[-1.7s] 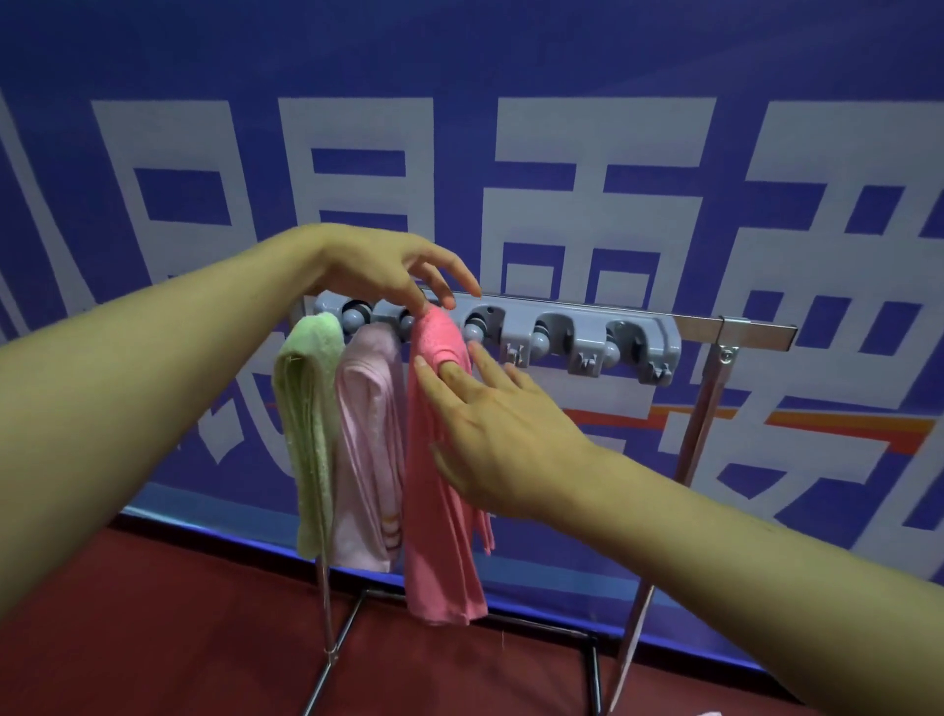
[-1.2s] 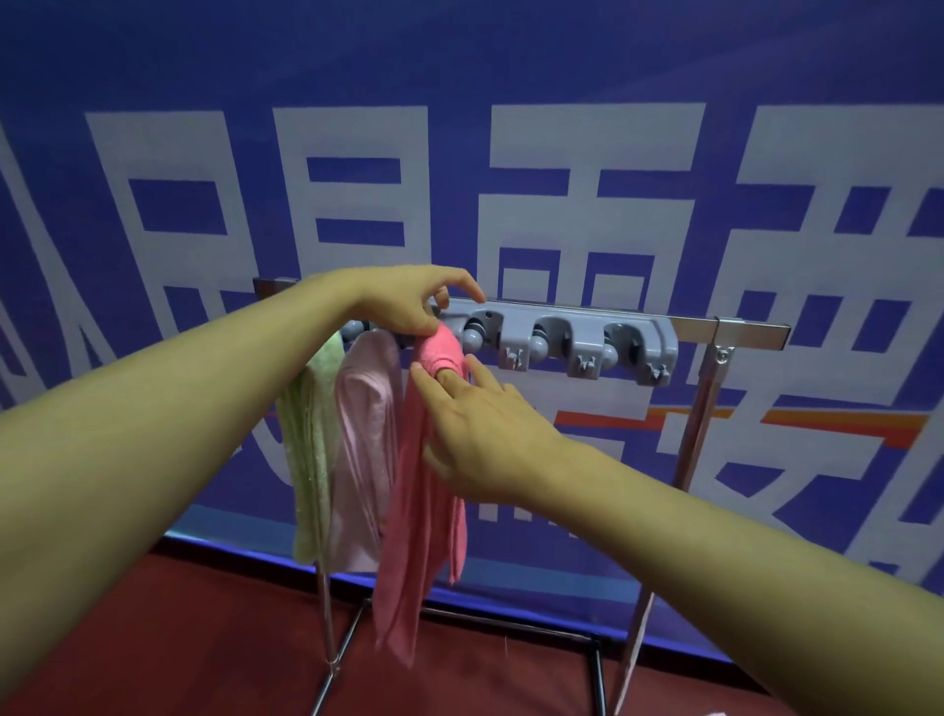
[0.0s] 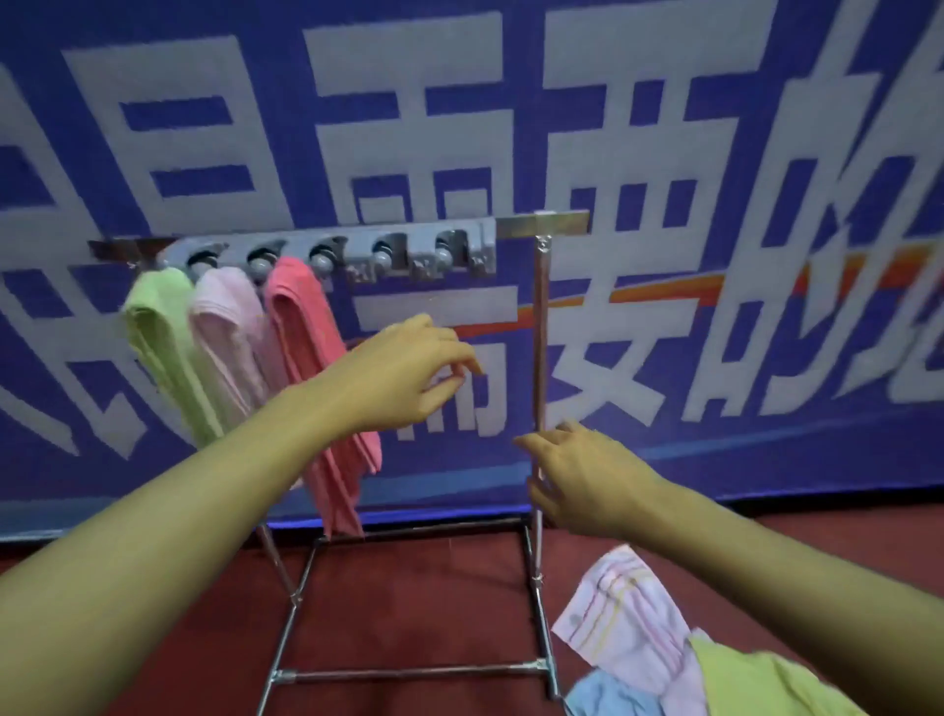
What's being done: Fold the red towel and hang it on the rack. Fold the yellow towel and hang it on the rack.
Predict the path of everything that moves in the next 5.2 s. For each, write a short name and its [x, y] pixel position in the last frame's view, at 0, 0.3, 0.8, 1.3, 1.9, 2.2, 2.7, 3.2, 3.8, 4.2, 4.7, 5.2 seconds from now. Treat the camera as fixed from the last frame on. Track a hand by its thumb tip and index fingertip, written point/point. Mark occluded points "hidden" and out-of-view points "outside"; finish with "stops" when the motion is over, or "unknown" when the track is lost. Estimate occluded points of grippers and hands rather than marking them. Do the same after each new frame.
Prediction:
yellow towel: [767, 688] [767, 688] [767, 688] [812, 692] [694, 683] outside outside outside outside outside outside outside
left hand: [459, 377]/[476, 372] [610, 585]/[626, 580] [614, 658]/[633, 668] [603, 639]/[625, 645] [625, 582]/[610, 591] [531, 521]/[506, 540] [500, 517]/[501, 494] [531, 512]/[559, 520] [591, 461]/[582, 507] [586, 501]/[579, 529] [483, 599]/[484, 615] [519, 533]/[509, 547]
right hand: [530, 478]/[523, 445] [717, 648]/[706, 621] outside outside/[747, 707] [698, 564]/[662, 541] [653, 571]/[672, 554] [583, 535]/[633, 569] [576, 545]/[601, 570] [615, 531]/[607, 568] [604, 570]/[598, 580] [638, 572]/[648, 573] [586, 691]/[606, 681]

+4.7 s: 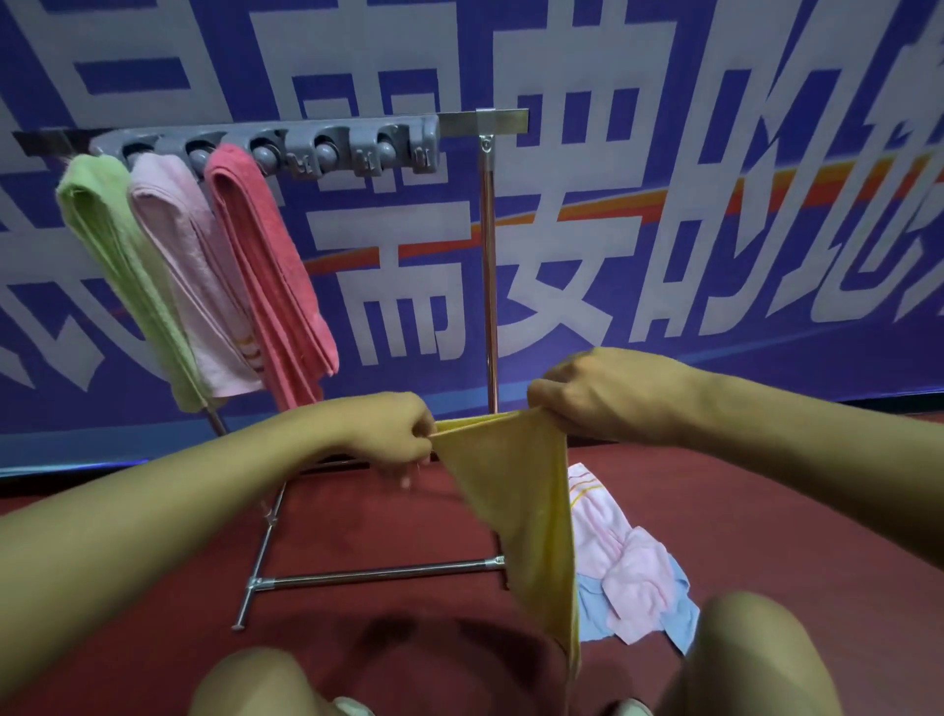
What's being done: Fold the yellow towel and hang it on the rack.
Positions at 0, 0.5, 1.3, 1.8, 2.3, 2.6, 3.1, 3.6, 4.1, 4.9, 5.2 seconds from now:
yellow towel: [531, 517] [473, 531] [501, 534] [496, 548] [466, 540] [493, 535] [527, 502] [472, 450] [505, 459] [470, 594] [493, 547]
left hand: [422, 446]/[424, 462] [454, 391]/[445, 404] [451, 431]/[488, 414] [458, 437]/[510, 425] [458, 427]/[503, 411] [453, 431]/[471, 386] [491, 367]/[496, 363] [447, 490]/[436, 461] [490, 486]/[479, 476] [485, 481]/[484, 492] [476, 449]/[471, 460]
right hand: [548, 404]/[556, 403] [500, 492]/[515, 480] [496, 413]/[518, 402] [497, 429]/[503, 415] [486, 434]/[514, 437] [498, 393]/[525, 405] [534, 355]/[542, 355] [500, 304]/[526, 308] [498, 289]/[526, 292] [544, 480]/[558, 484] [506, 476]/[541, 520]

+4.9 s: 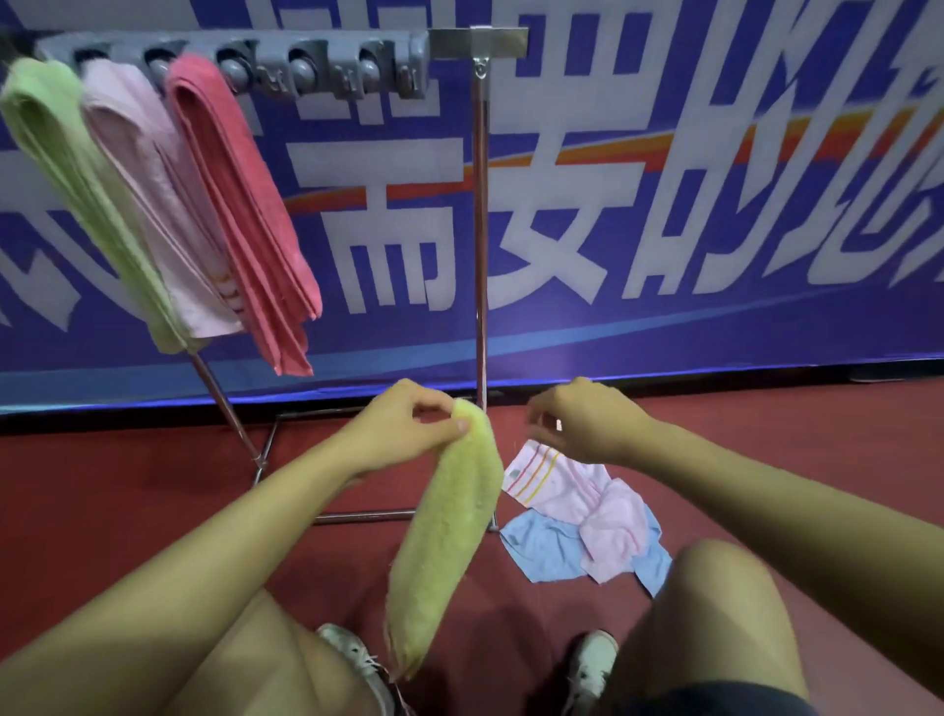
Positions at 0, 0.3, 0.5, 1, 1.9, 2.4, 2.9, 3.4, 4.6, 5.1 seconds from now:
yellow towel: [445, 531] [469, 488] [468, 448] [486, 494] [455, 461] [456, 484] [466, 478] [467, 452] [301, 187] [272, 142]
left hand: [464, 426]/[463, 436] [456, 393]/[451, 405] [458, 385]/[454, 397] [472, 408]/[475, 420] [450, 374]/[437, 394] [446, 381]/[433, 397] [456, 387]/[447, 399] [437, 357]/[422, 345] [241, 25]/outside outside
right hand: [525, 427]/[538, 432] [485, 421]/[518, 465] [479, 434]/[481, 449] [490, 404]/[492, 410] [475, 395]/[478, 445] [480, 400]/[474, 454] [480, 394]/[472, 406] [484, 354]/[488, 381] [263, 75]/[243, 36] [245, 96]/[247, 79]

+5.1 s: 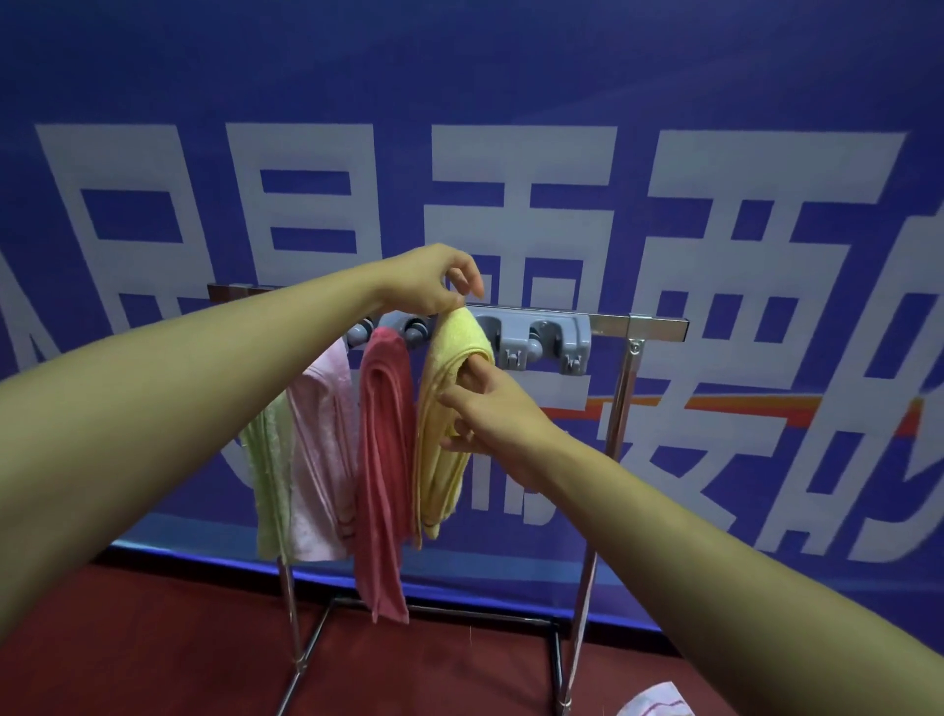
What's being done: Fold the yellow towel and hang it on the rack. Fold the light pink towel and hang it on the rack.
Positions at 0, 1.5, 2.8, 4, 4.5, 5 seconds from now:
yellow towel: [443, 421] [444, 488] hidden [452, 464] stops
light pink striped towel: [658, 703] [658, 703] [658, 703] outside outside outside
left hand: [459, 299]/[476, 295] [465, 364]/[466, 369] outside [724, 708]/[736, 639] [606, 628]/[609, 628] outside
right hand: [436, 394]/[439, 375] [439, 457]/[451, 387] outside [800, 700]/[783, 684] outside [656, 675]/outside

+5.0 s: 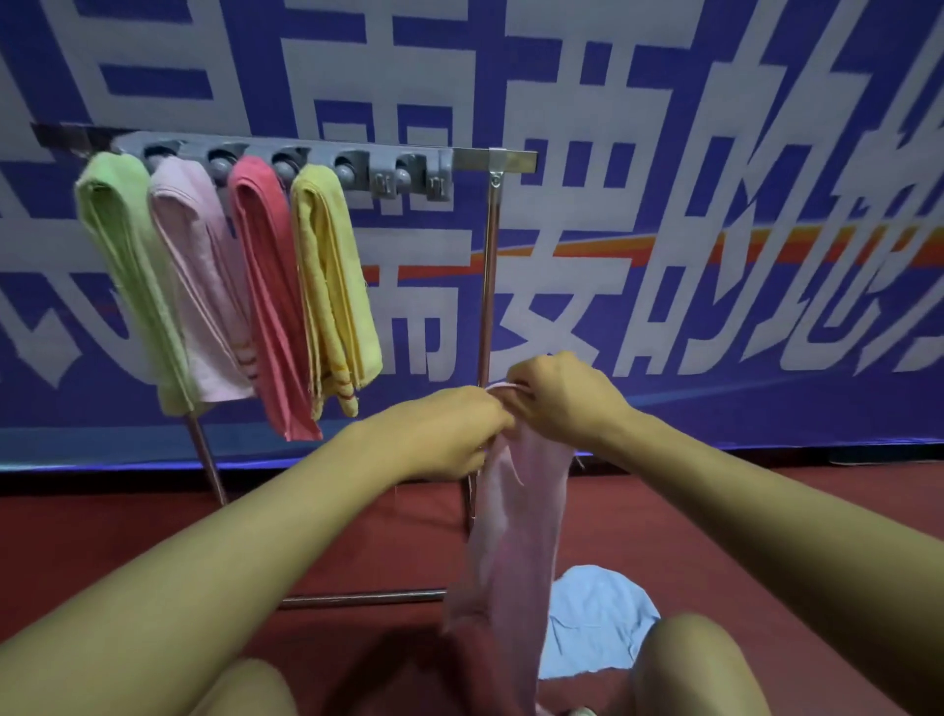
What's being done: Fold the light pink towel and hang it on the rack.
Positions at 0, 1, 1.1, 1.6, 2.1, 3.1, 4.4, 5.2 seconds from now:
light pink striped towel: [516, 546] [491, 518] [487, 513] [473, 489] [466, 511] [444, 503] [476, 526] [489, 538]
left hand: [484, 452]/[494, 448] [515, 373]/[506, 368] [512, 369]/[503, 364] [496, 376]/[489, 372] [458, 405]/[450, 392] [452, 359]/[424, 357] [471, 398]/[500, 391] [454, 407]/[475, 377]
right hand: [493, 386]/[531, 403] [555, 402]/[543, 402] [551, 402]/[536, 396] [507, 411]/[516, 375] [528, 382]/[530, 390] [482, 443]/[504, 439] [499, 405]/[506, 393] [488, 415]/[525, 407]

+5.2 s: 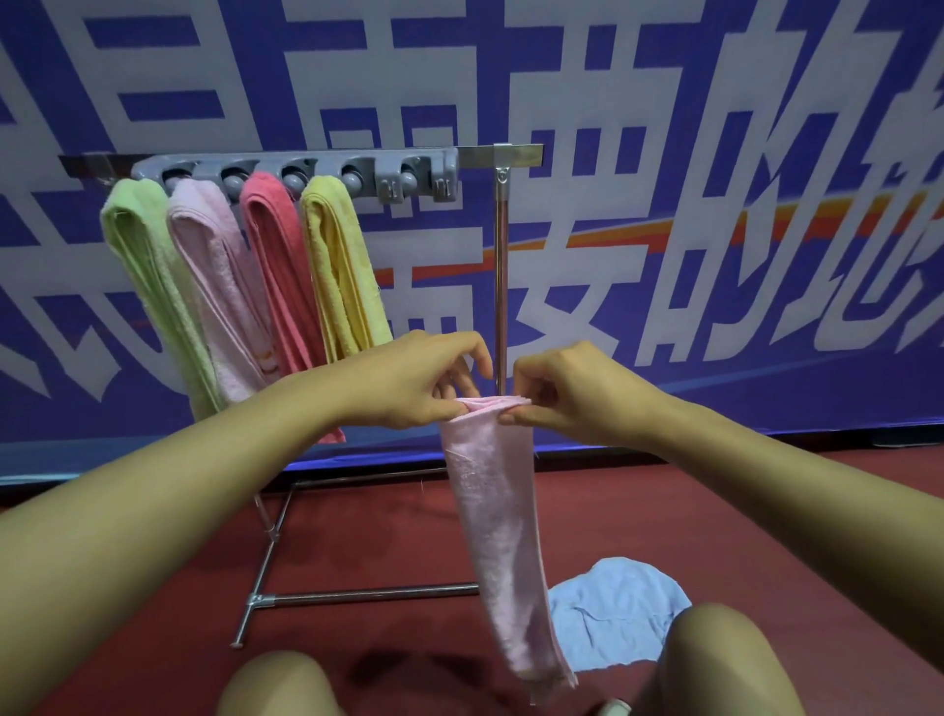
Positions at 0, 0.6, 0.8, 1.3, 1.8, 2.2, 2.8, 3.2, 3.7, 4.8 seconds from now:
light pink striped towel: [504, 539] [495, 516] [499, 506] [513, 488] [543, 461] [540, 497] [554, 577] [525, 514] [539, 575] [555, 547]
left hand: [467, 409]/[486, 378] [459, 384]/[452, 371] [460, 367]/[462, 348] [482, 571]/[500, 525] [511, 591]/[541, 541] [530, 585]/[548, 564] [530, 531]/[552, 495] [511, 487]/[535, 463] [501, 492]/[526, 461] [500, 482]/[500, 462]
right hand: [500, 416]/[537, 407] [505, 382]/[537, 382] [511, 366]/[539, 368] [508, 335]/[532, 336] [563, 283]/[576, 285] [581, 334]/[562, 293] [586, 503]/[567, 447] [558, 468]/[545, 412] [549, 471]/[536, 420] [551, 462]/[547, 451]

